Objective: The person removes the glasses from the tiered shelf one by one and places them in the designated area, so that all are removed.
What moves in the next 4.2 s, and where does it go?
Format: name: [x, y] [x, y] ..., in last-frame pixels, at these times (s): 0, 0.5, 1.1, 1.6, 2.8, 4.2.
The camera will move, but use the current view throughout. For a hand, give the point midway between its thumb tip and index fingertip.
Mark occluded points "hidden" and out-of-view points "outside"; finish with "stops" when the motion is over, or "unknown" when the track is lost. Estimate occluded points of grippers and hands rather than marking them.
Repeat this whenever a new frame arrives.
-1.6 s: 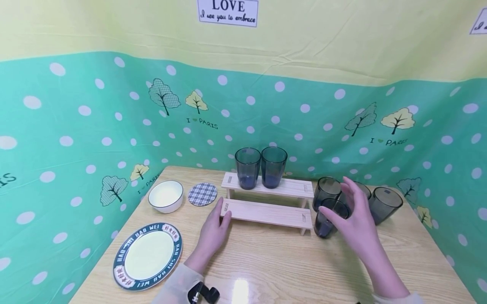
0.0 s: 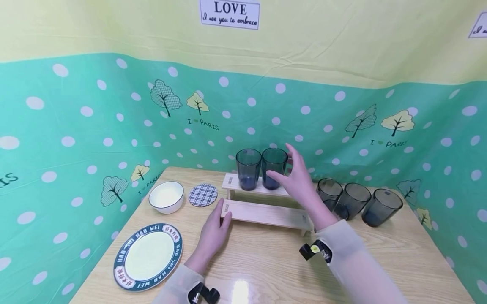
dark translucent drinking glass: [274, 168] [274, 169] [274, 168] [279, 170] [313, 186] [372, 210]
right hand: [275, 157] [272, 157] [271, 158] [277, 159] [314, 177] [375, 201]

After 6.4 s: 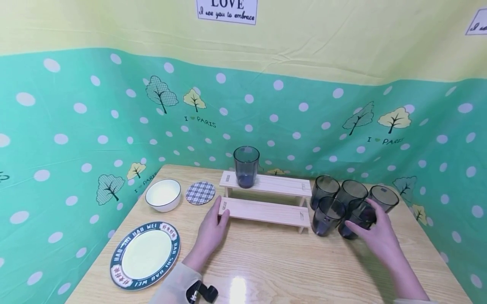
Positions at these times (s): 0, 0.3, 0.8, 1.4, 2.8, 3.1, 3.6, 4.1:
right hand: [359, 210] [359, 208] [362, 196] [325, 175] [251, 157] [247, 158] stops

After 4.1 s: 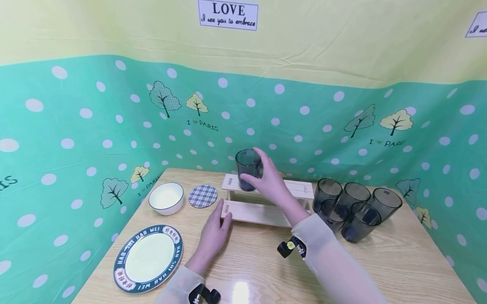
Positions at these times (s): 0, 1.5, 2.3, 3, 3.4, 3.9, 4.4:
dark translucent drinking glass: [248, 170] [264, 179] [308, 189] [358, 194] [382, 200] [406, 210] [415, 214]
right hand: [246, 161] [262, 171] [310, 181] [362, 187] [386, 193] [416, 199] [427, 205]

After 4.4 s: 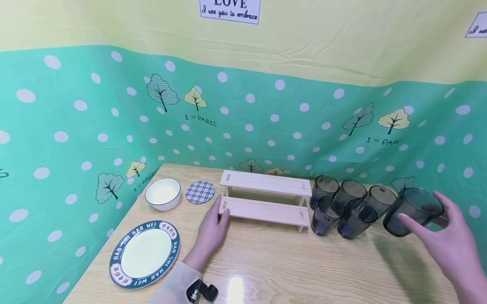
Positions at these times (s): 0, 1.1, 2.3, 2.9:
dark translucent drinking glass: [411, 212] [391, 223] [388, 227] [387, 227]
right hand: [423, 203] [398, 214] [394, 218] [395, 218]

